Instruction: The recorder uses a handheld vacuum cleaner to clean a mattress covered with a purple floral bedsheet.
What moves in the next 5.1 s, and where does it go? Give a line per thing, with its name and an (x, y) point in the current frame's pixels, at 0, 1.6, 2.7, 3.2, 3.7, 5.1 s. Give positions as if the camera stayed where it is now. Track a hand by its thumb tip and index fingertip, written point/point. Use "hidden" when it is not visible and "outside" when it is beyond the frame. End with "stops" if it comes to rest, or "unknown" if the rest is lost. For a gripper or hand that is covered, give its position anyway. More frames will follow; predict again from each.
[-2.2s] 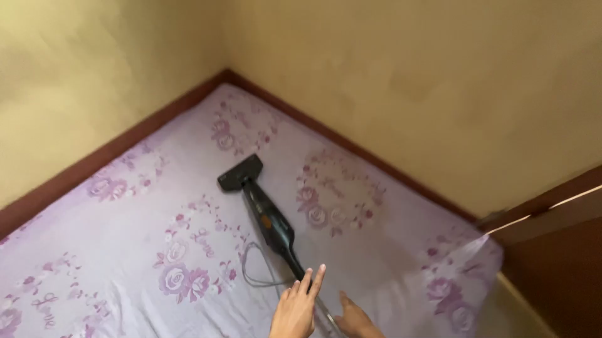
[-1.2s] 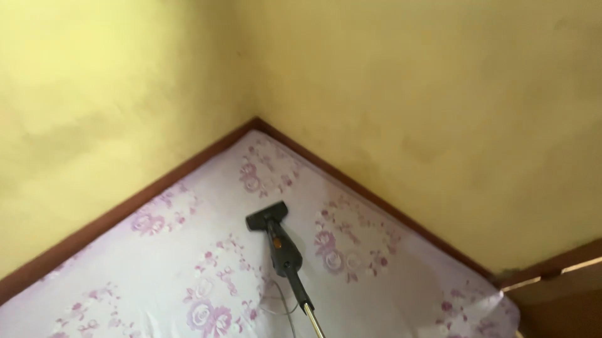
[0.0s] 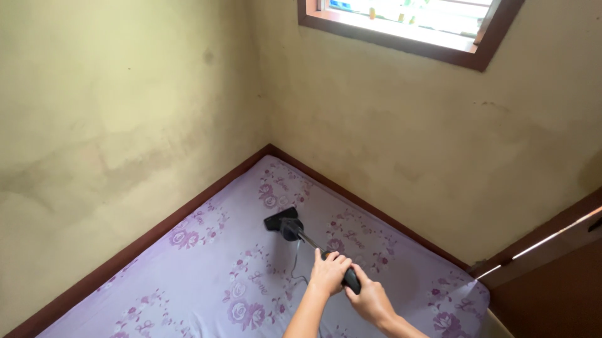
black stick vacuum cleaner: (296, 233) (342, 162) (293, 158) (314, 163) (350, 163) (340, 166)
left hand: (343, 282)/(349, 263) (400, 248)/(403, 222) (315, 207)/(311, 185) (353, 210)/(354, 187) (420, 230)/(422, 220) (407, 211)/(406, 208)
right hand: (346, 288)/(352, 263) (402, 227)/(402, 222) (317, 196)/(320, 185) (362, 200)/(358, 188) (428, 240)/(421, 220) unknown

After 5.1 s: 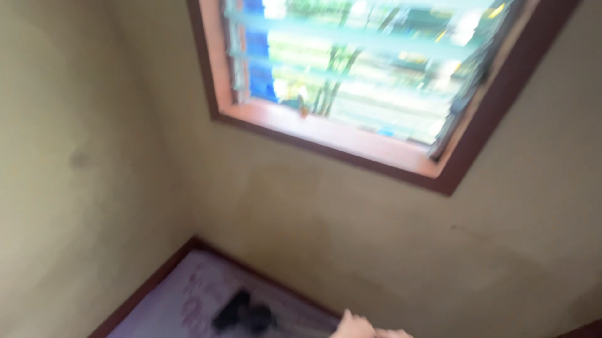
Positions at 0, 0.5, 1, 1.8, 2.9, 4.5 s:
black stick vacuum cleaner: (262, 319) (257, 321) (251, 323) (219, 311) (228, 314) outside

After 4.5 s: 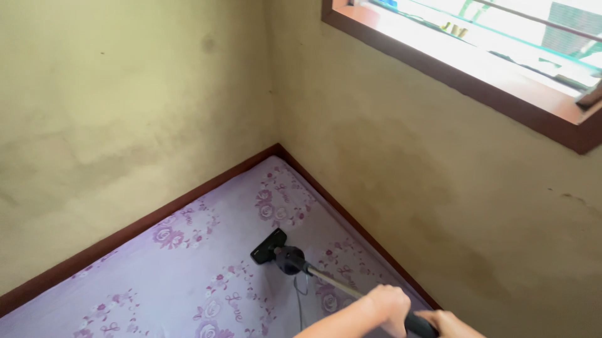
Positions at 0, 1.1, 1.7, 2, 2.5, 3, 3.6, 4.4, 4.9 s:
black stick vacuum cleaner: (297, 263) (244, 224) (266, 269) (262, 264) (221, 237) (232, 242) (248, 262) (212, 232) (252, 268)
left hand: (401, 331)/(396, 315) (286, 306)/(291, 279) outside outside/(355, 337) (284, 295)/(277, 259) (314, 329)/(313, 283) (332, 335)/(338, 311) (259, 284)/(256, 254) (344, 307)/(345, 293)
right hand: (418, 336)/(405, 316) (286, 285)/(294, 282) (383, 337)/(377, 327) outside/(366, 323) (276, 281)/(284, 275) (303, 300)/(309, 289) (332, 331)/(332, 316) (258, 265)/(269, 266) (362, 319)/(349, 310)

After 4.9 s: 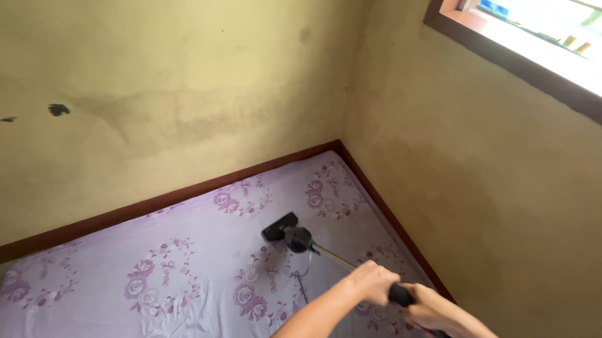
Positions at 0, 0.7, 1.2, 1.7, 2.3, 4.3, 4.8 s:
black stick vacuum cleaner: (305, 242) (299, 234) (281, 211) (280, 210) (283, 263) (225, 265) (171, 246)
left hand: (387, 300)/(390, 288) (376, 313)/(370, 300) (319, 265)/(325, 248) (313, 274)/(319, 248) (379, 334)/(386, 311) (342, 288)/(338, 280) (243, 273)/(241, 250)
right hand: (407, 315)/(394, 304) (391, 320)/(384, 300) (329, 274)/(329, 271) (330, 271)/(329, 268) (402, 326)/(393, 312) (360, 287)/(341, 280) (254, 270)/(251, 265)

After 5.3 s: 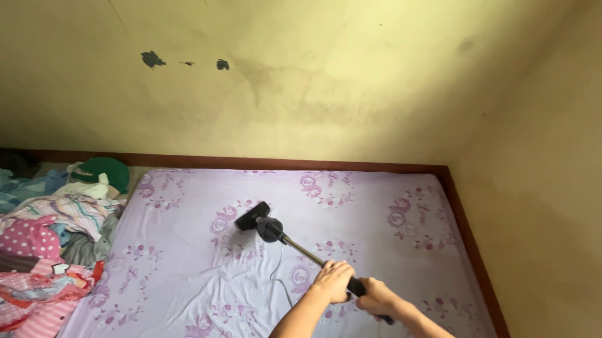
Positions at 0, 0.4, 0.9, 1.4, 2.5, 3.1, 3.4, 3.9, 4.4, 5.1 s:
black stick vacuum cleaner: (277, 234) (307, 263) (285, 245) (231, 204) (255, 211) (301, 239) (279, 231) (201, 208) (169, 196) (249, 238)
left hand: (345, 294)/(349, 275) (408, 328)/(406, 314) (372, 304)/(371, 296) (294, 247)/(297, 242) (323, 241)/(324, 217) (404, 275)/(404, 255) (372, 252)/(372, 236) (262, 240)/(263, 218) (219, 252)/(216, 225) (345, 266)/(346, 247)
right hand: (361, 301)/(358, 295) outside/(418, 309) (384, 314)/(385, 290) (294, 253)/(295, 242) (348, 237)/(349, 235) (456, 274)/(448, 265) (411, 247)/(408, 241) (275, 234)/(281, 234) (230, 229)/(238, 232) unknown

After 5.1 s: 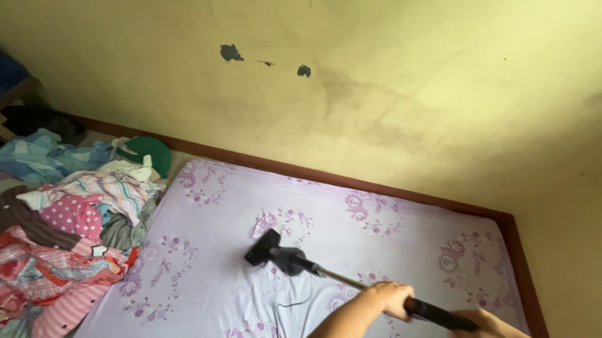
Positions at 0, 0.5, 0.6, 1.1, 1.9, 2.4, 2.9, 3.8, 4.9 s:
black stick vacuum cleaner: (302, 264) (300, 267) (288, 261) (223, 240) (273, 259) (278, 264) (225, 240) (271, 263) (245, 255)
left hand: (407, 321)/(407, 299) (414, 321)/(403, 309) (394, 316)/(385, 305) (291, 288)/(293, 263) (363, 291)/(361, 271) (378, 309)/(375, 293) (291, 287)/(292, 256) (385, 298)/(380, 276) (353, 296)/(349, 290)

